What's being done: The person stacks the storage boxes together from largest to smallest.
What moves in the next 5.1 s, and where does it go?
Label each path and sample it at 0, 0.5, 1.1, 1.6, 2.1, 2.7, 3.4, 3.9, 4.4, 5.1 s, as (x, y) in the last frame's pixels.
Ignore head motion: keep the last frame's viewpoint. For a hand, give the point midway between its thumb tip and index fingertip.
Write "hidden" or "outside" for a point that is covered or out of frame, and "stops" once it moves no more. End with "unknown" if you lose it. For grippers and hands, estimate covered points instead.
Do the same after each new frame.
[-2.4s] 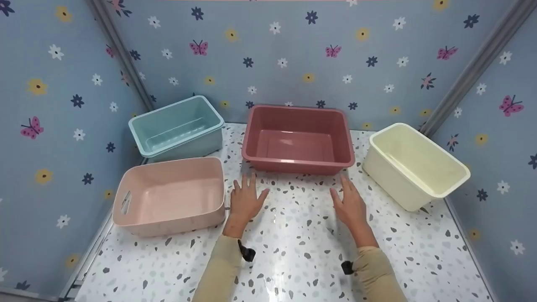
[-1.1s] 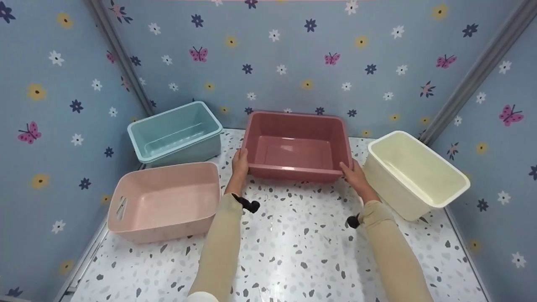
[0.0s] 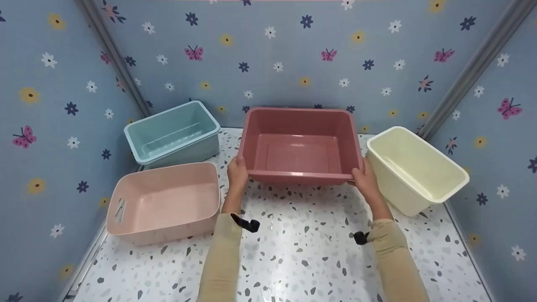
large dark red plastic tub: (300, 148) (305, 162) (305, 174) stops
light pink bin with handles: (164, 203) (164, 203) (164, 203) (164, 203) (164, 203) (164, 203) (164, 203) (164, 203) (165, 203) (178, 203)
left hand: (236, 151) (237, 166) (238, 179) (238, 176) (236, 176) (234, 174) (159, 169) (117, 192) (114, 200) (126, 198)
right hand: (350, 158) (359, 176) (356, 189) (353, 187) (353, 185) (356, 186) (308, 183) (253, 197) (228, 198) (223, 193)

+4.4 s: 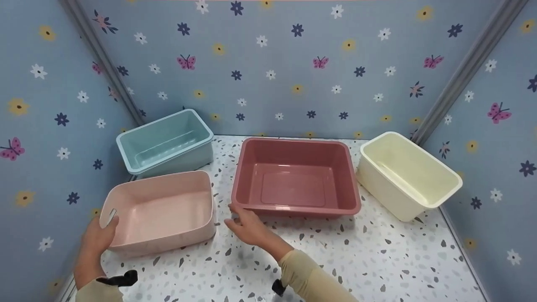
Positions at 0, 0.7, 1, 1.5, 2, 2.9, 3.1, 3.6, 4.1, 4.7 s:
light pink bin with handles: (158, 213) (170, 213) (173, 212) (167, 211) (162, 201) (248, 165) (265, 160) (290, 159) (298, 161) (297, 167)
left hand: (104, 211) (117, 209) (119, 210) (115, 205) (102, 192) (190, 146) (208, 140) (235, 136) (246, 138) (248, 149)
right hand: (221, 207) (216, 202) (218, 201) (217, 199) (220, 189) (300, 160) (317, 157) (339, 157) (345, 160) (338, 166)

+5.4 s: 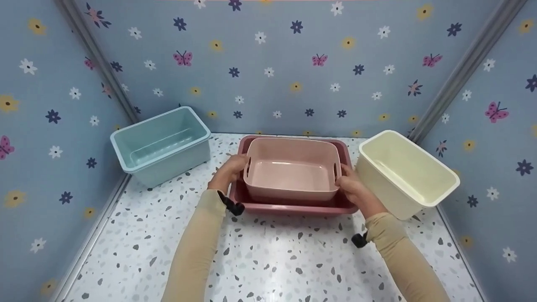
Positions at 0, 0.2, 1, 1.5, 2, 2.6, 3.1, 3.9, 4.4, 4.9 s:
left hand: (248, 154) (249, 156) (250, 164) (249, 157) (244, 165) (242, 177) (214, 171) (180, 142) (182, 145) (187, 152)
right hand: (331, 170) (330, 171) (331, 174) (330, 172) (341, 175) (333, 180) stops

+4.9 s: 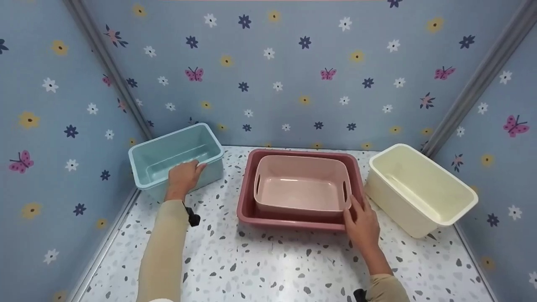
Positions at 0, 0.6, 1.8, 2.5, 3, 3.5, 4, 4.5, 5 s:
light blue plastic bin: (176, 160) (186, 168) (195, 180) (200, 179) stops
left hand: (196, 165) (202, 178) (204, 198) (203, 196) (184, 172) (160, 156) (159, 159) (156, 160) (155, 161)
right hand: (342, 195) (342, 195) (343, 195) (342, 196) (334, 195) (285, 180) (246, 172) (236, 174) (235, 174)

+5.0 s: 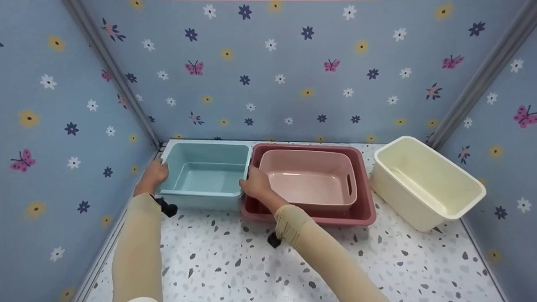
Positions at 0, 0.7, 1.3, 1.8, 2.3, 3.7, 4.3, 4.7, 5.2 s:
light blue plastic bin: (205, 174) (200, 159) (203, 144) (226, 141) (264, 144) (309, 159) (309, 166) (306, 168) (305, 172)
left hand: (157, 157) (150, 142) (152, 127) (173, 124) (210, 126) (259, 143) (259, 153) (258, 158) (259, 159)
right hand: (238, 170) (237, 152) (246, 136) (272, 133) (313, 136) (357, 156) (353, 161) (348, 165) (345, 171)

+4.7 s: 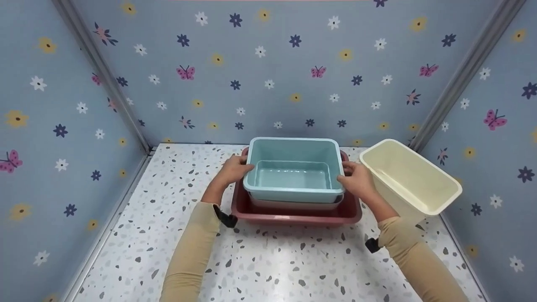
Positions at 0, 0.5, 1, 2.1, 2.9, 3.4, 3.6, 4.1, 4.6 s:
cream plastic bin: (408, 182) (408, 182) (408, 182) (408, 182) (407, 184) (406, 190) (404, 193) (403, 200) (400, 204)
left hand: (248, 159) (249, 161) (250, 164) (244, 165) stops
right hand: (334, 166) (332, 171) (333, 175) (408, 182) (440, 197) (434, 209) (431, 211) (420, 221) (412, 228)

